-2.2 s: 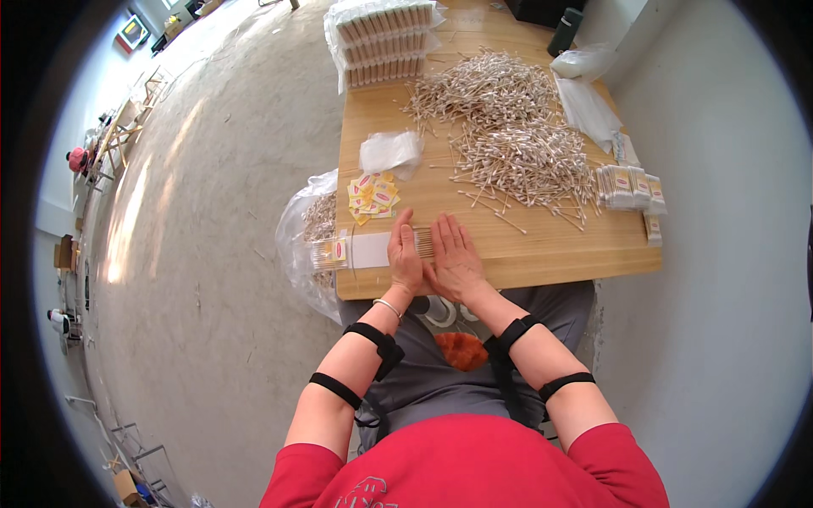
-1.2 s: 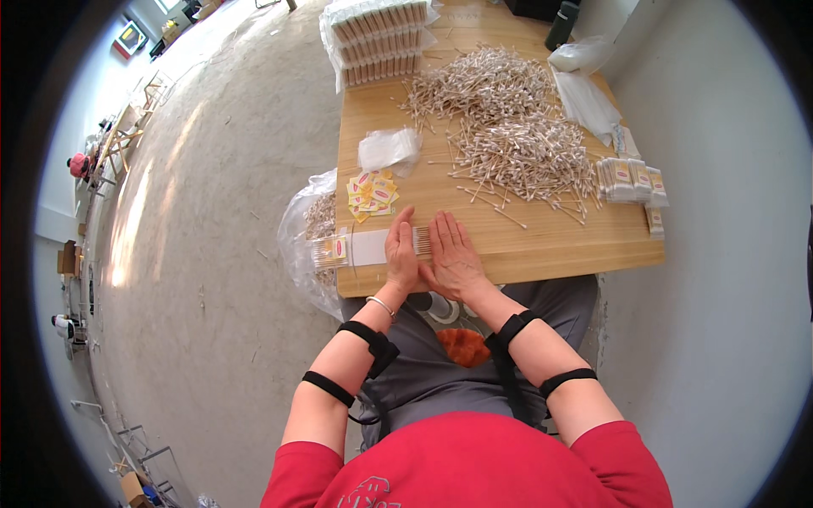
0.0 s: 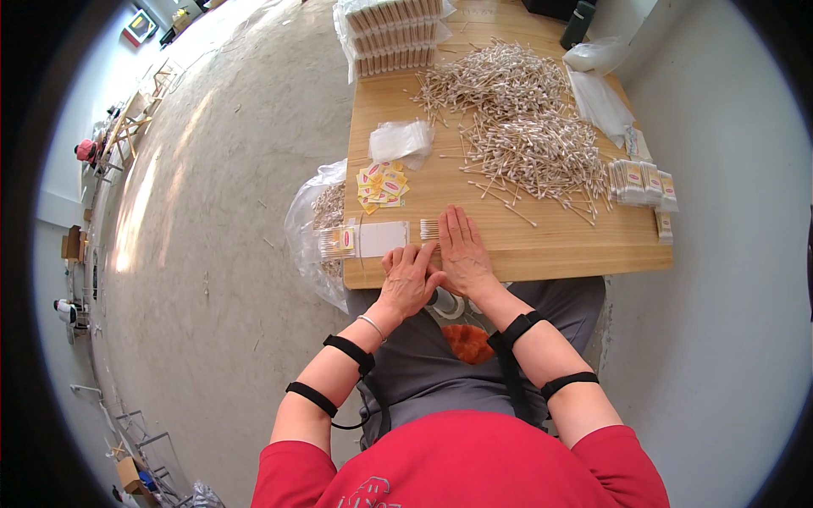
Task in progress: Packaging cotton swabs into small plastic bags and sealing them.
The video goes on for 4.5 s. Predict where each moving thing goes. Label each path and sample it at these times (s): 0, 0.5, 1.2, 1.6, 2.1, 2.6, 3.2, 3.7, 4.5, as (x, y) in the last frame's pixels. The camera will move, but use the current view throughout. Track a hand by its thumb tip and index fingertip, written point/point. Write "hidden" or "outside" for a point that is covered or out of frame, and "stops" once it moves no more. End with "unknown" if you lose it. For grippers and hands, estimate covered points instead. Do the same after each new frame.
bunch of cotton swabs: (431, 231) (431, 232) (431, 232) (432, 233) (434, 233) (432, 236) (397, 237) (383, 240) (363, 240)
left hand: (445, 275)/(434, 240) (444, 270)/(431, 236) (447, 264)/(431, 230) (443, 256)/(430, 227) (432, 252)/(427, 220) (432, 250)/(427, 224) (379, 216)/(381, 198) (341, 226)/(330, 204) (329, 225)/(339, 215)

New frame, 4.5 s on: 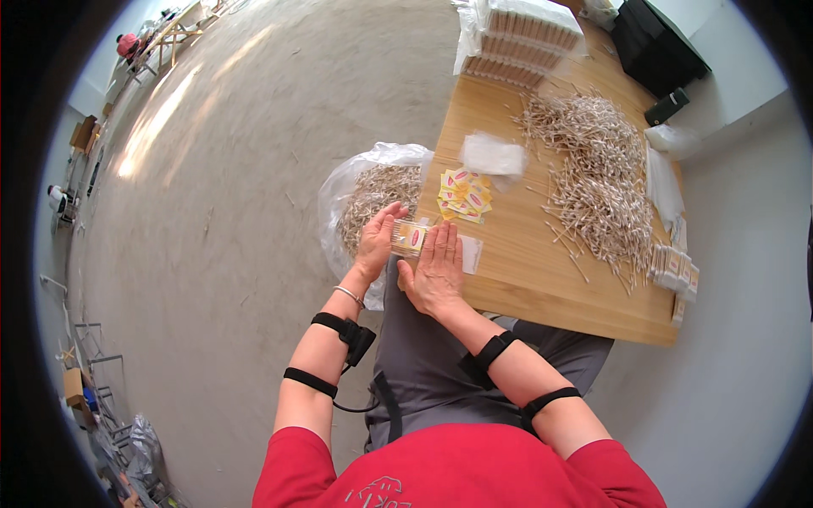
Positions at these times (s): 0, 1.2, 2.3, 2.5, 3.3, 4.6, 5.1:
bunch of cotton swabs: hidden hidden hidden hidden hidden (520, 257) (538, 270)
small labeled plastic bag: (408, 236) (410, 236) (384, 233) (402, 235) stops
left hand: (391, 211)/(400, 203) (394, 210)/(402, 205) (420, 217)/(417, 194) (496, 261)/(506, 239) (522, 273)/(528, 263) stops
right hand: (400, 265)/(438, 226) (430, 250)/(446, 219) (543, 256)/(571, 243) (552, 267)/(567, 253) (539, 238)/(548, 216) (523, 259)/(523, 244) (564, 271)/(568, 263)

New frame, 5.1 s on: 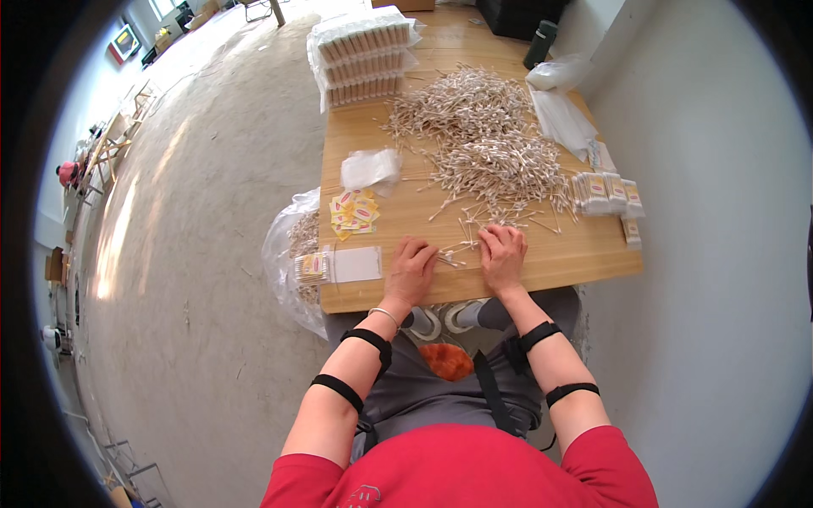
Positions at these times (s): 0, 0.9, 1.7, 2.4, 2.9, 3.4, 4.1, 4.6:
bunch of cotton swabs: (452, 253) (449, 254) (453, 248) (443, 249) (437, 252) (439, 250) (426, 254) (417, 244)
left hand: (435, 257)/(435, 249) (433, 257)/(433, 248) (433, 256)/(432, 251) (433, 260)/(429, 235) (433, 262)/(431, 239) (448, 275)/(432, 235) (420, 261)/(409, 230) (401, 253)/(393, 227)
right hand: (481, 243)/(482, 234) (469, 241)/(465, 232) (487, 250)/(481, 245) (459, 239)/(455, 233) (447, 237)/(443, 223) (466, 238)/(465, 226) (440, 253)/(445, 227) (413, 266)/(429, 223)

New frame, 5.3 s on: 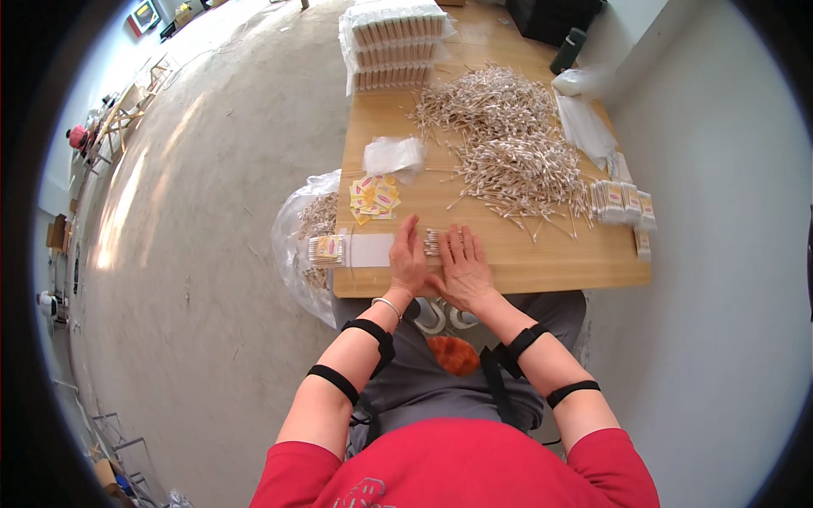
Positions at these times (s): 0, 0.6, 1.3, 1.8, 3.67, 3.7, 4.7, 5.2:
left hand: (416, 238)/(412, 216) (416, 236)/(415, 217) (412, 236)/(406, 213) (407, 229)/(407, 212) (403, 227)/(407, 214) (403, 227)/(408, 214) (419, 276)/(416, 254) (425, 282)/(422, 255)
right hand: (428, 278)/(443, 233) (427, 290)/(442, 242) (454, 237)/(464, 215) (444, 233)/(457, 205) (425, 266)/(443, 225) (424, 270)/(441, 228) stops

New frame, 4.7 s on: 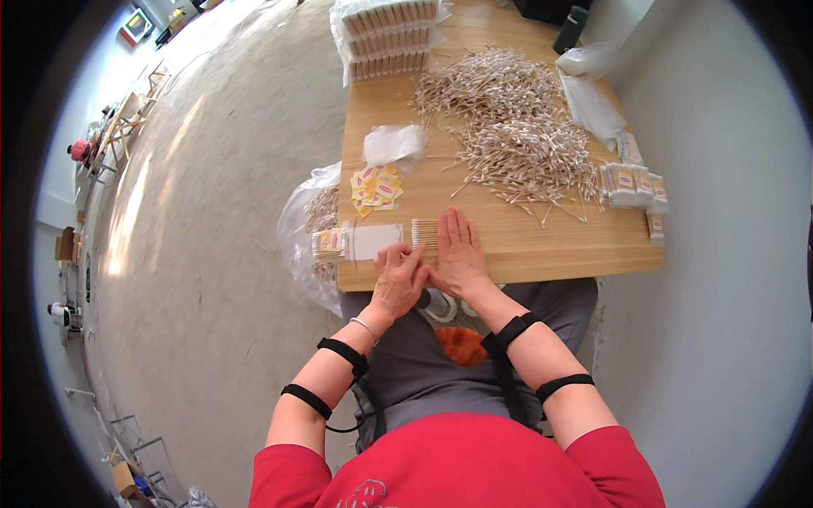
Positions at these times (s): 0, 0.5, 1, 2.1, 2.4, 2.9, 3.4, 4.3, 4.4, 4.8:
bunch of cotton swabs: (427, 234) (426, 234) (426, 234) (426, 234) (426, 234) (426, 235) (428, 238) (415, 242) (409, 242) (372, 243)
left hand: (424, 267)/(420, 244) (431, 272)/(427, 245) (435, 271)/(425, 240) (435, 266)/(425, 236) (436, 266)/(425, 237) (436, 260)/(420, 230) (423, 252)/(413, 220) (399, 233)/(393, 210) (391, 229)/(386, 208) (354, 220)/(360, 204)
right hand: (425, 266)/(445, 215) (426, 264)/(444, 214) (424, 261)/(444, 215) (424, 260)/(444, 215) (424, 260)/(444, 215) (425, 260)/(444, 215) (425, 261)/(443, 215) (411, 266)/(433, 220) (404, 264)/(426, 221) (369, 260)/(385, 222)

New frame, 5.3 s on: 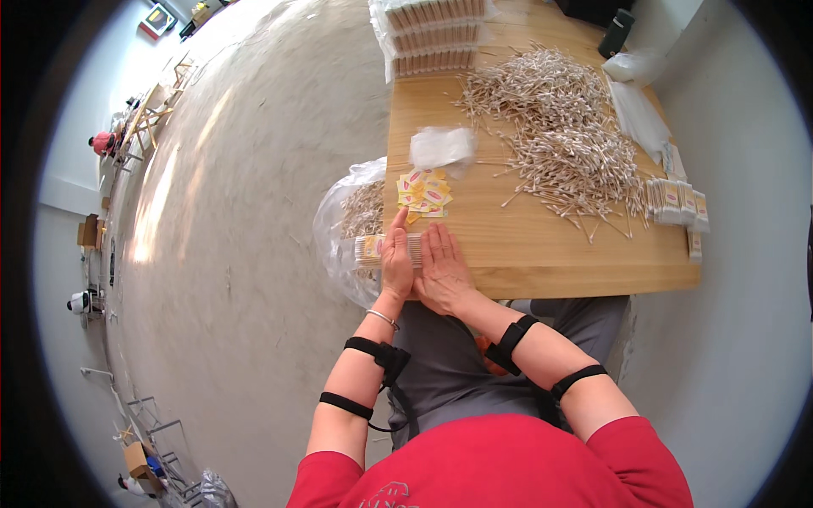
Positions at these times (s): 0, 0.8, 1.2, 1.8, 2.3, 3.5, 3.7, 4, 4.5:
small labeled plastic bag: (370, 250) (387, 248) (382, 247) (374, 240) (375, 249) stops
pile of loose cotton swabs: (575, 171) (575, 171) (575, 171) (575, 171) (576, 165) (536, 158) stops
left hand: (397, 226)/(403, 208) (366, 229)/(371, 219) (360, 227)/(370, 216) (363, 225)/(372, 220) (481, 251)/(481, 222) (491, 241)/(491, 225) (486, 236)/(488, 225) stops
right hand: (415, 275)/(426, 233) (397, 275)/(414, 229) (392, 256)/(411, 218) (373, 243)/(378, 212) (567, 210)/(578, 198) (514, 234)/(516, 210) (538, 219)/(546, 195) (518, 228)/(520, 206) (520, 228)/(516, 216)

